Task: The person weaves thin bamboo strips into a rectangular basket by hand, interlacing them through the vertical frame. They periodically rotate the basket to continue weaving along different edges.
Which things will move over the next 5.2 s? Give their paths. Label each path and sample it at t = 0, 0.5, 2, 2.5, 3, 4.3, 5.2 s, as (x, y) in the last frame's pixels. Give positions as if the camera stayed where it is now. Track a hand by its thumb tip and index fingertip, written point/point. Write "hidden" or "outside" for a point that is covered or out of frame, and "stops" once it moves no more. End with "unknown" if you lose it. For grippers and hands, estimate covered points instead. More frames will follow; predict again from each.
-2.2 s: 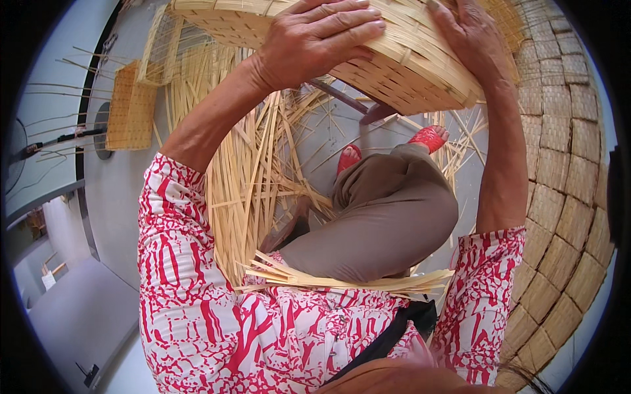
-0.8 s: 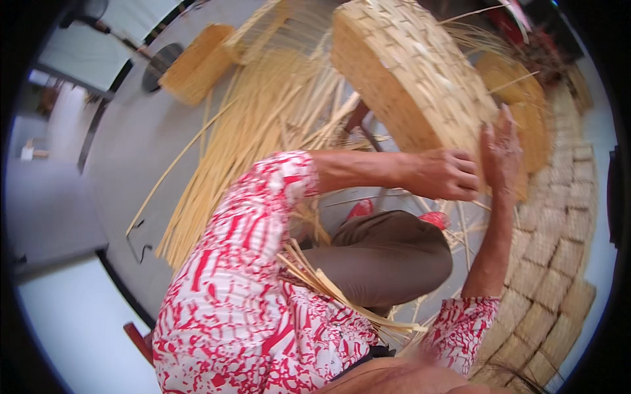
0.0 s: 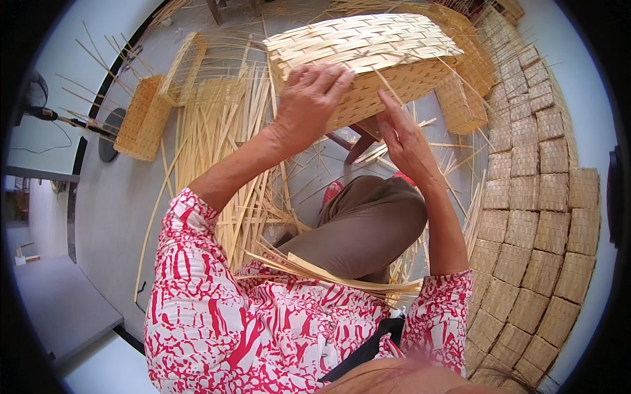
woven bamboo basket with lid: (363, 64) (352, 60) (379, 77) (375, 60) (384, 63) stops
left hand: (332, 98)/(351, 71) (285, 55)/(287, 31) (399, 52)/(416, 51) (399, 66)/(401, 64) (341, 123)/(345, 132) (347, 113)/(351, 111) (338, 124)/(339, 122)
right hand: (388, 125)/(384, 96) (440, 90)/(443, 63) (414, 54)/(418, 52) (416, 75)/(422, 77) (383, 104)/(381, 102) (348, 111)/(344, 111) (353, 97)/(358, 104)

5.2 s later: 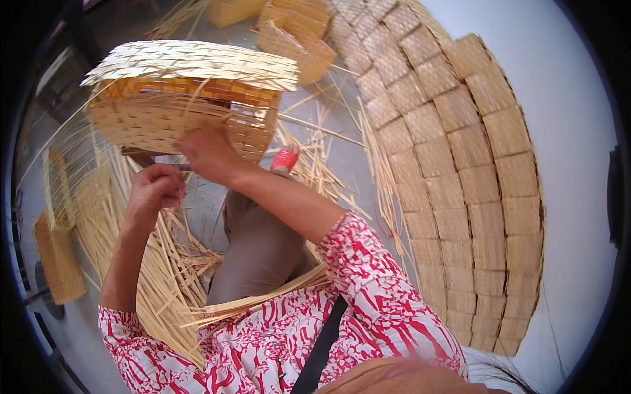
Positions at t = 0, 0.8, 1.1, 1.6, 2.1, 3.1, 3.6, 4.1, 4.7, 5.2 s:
woven bamboo basket with lid: (187, 103) (200, 107) (213, 98) (215, 104) (220, 105) (230, 103) (227, 104) (236, 101) (233, 106) (241, 103)
left hand: (177, 183)/(179, 180) (194, 100)/(199, 98) (212, 83)/(212, 77) (216, 74)/(213, 73) (215, 76)/(214, 71) (216, 87)/(215, 80) (212, 91)/(212, 81) (216, 98)/(215, 91) (214, 101)/(211, 100) (213, 97)/(211, 94)
right hand: (175, 153)/(185, 154) (227, 106)/(223, 97) (228, 101)/(219, 84) (227, 104)/(215, 89) (234, 95)/(224, 87) (239, 96)/(229, 90) (228, 105)/(213, 100) (239, 101)/(229, 94) (229, 102)/(225, 90) (232, 106)/(229, 87)

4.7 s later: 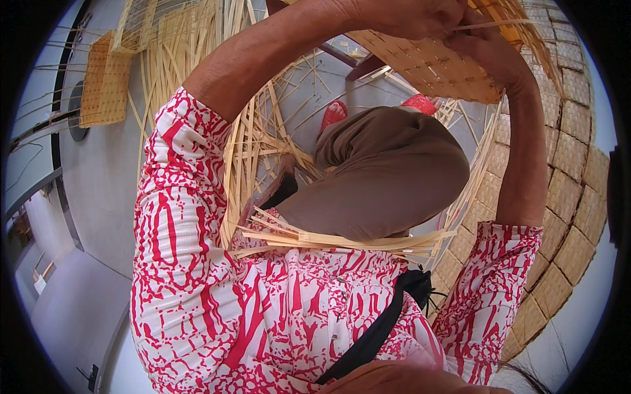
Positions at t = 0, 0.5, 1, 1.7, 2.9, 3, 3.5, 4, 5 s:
woven bamboo basket with lid: (429, 39) (439, 44) (404, 2) outside (430, 50) (431, 51) (432, 51) outside outside
left hand: (451, 31)/(449, 27) (455, 27)/(456, 23) (456, 39)/(456, 32) (442, 33)/(441, 32) (442, 31)/(443, 28) (441, 31)/(443, 28) (436, 37)/(434, 35) (436, 10)/(439, 5) outside
right hand: (447, 39)/(443, 24) (449, 45)/(447, 25) (425, 43)/(439, 24) (419, 39)/(432, 3) (432, 53)/(420, 31) (432, 53)/(420, 31) (436, 49)/(426, 25) (491, 76)/(502, 49) outside

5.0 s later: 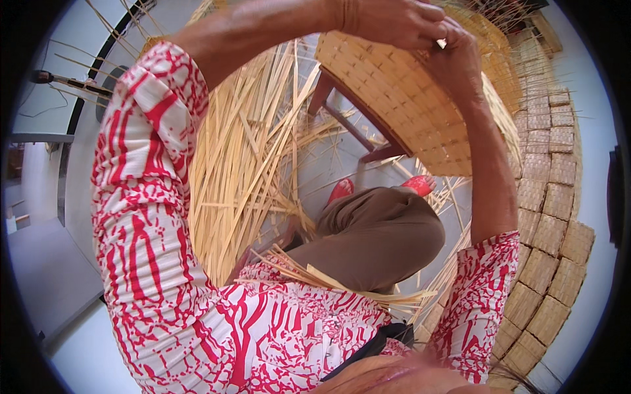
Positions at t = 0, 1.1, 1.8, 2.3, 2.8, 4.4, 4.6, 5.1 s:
woven bamboo basket with lid: (414, 94) (408, 81) (408, 81) (408, 81) (408, 81) (411, 91) (409, 93) (409, 99)
left hand: (418, 43)/(420, 36) (337, 83)/(346, 94) (340, 109)/(345, 118) (326, 123)/(336, 114) (329, 116)/(334, 120) (366, 66)/(371, 59) (372, 64)/(374, 56) (373, 61)/(376, 56)
right hand: (419, 30)/(421, 23) (388, 73)/(391, 64) (342, 96)/(343, 106) (344, 93)/(342, 105) (349, 89)/(348, 97) (374, 75)/(369, 52) (382, 78)/(374, 47) (386, 81)/(374, 54)

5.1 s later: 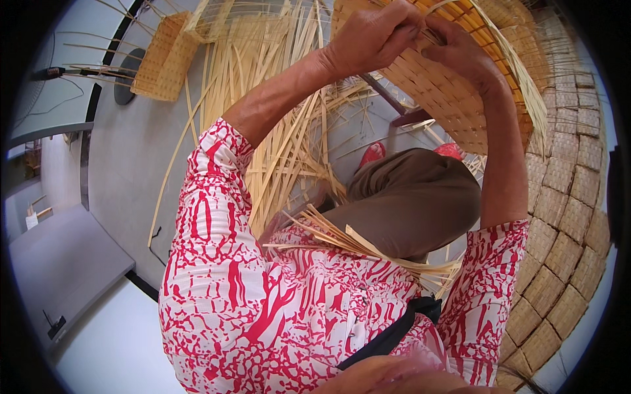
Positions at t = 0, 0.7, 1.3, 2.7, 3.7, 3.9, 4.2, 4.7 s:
woven bamboo basket with lid: (449, 69) (451, 74) (453, 77) (445, 80) (449, 48) (450, 47) (457, 58) (458, 63)
left hand: (413, 27)/(416, 23) (421, 29)/(422, 27) (424, 33)/(424, 31) (416, 42)/(416, 37) (391, 34)/(389, 29) (392, 41)/(390, 40) (408, 61)/(399, 54) (433, 83)/(429, 77)
right hand: (424, 49)/(411, 22) (415, 45)/(406, 28) (421, 51)/(408, 27) (421, 66)/(409, 38) (500, 93)/(513, 55) (504, 105)/(515, 68) (500, 100)/(502, 59) (497, 99)/(499, 60)

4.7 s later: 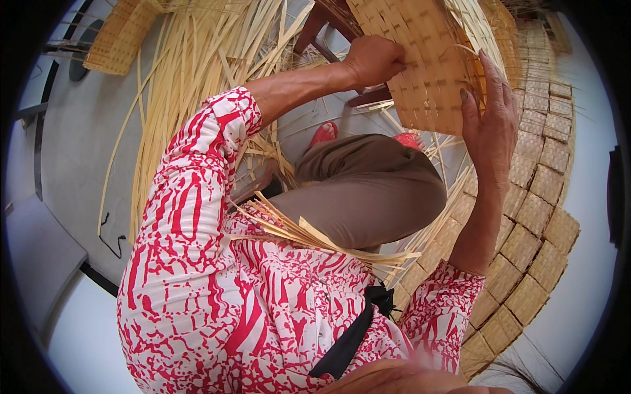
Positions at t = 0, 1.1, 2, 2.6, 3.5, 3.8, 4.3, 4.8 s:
woven bamboo basket with lid: (434, 51) (437, 62) (438, 68) (439, 70) (427, 26) (428, 29) (430, 32) (433, 41)
left hand: (402, 67)/(398, 61) (383, 65)/(383, 59) (377, 59)/(377, 53) (382, 51)/(377, 46) (371, 6)/outside (363, 0)/outside outside outside
right hand: (472, 93)/(483, 55) (469, 92)/(461, 52) (471, 92)/(472, 55) (470, 92)/(472, 59) (473, 105)/(473, 60) stops

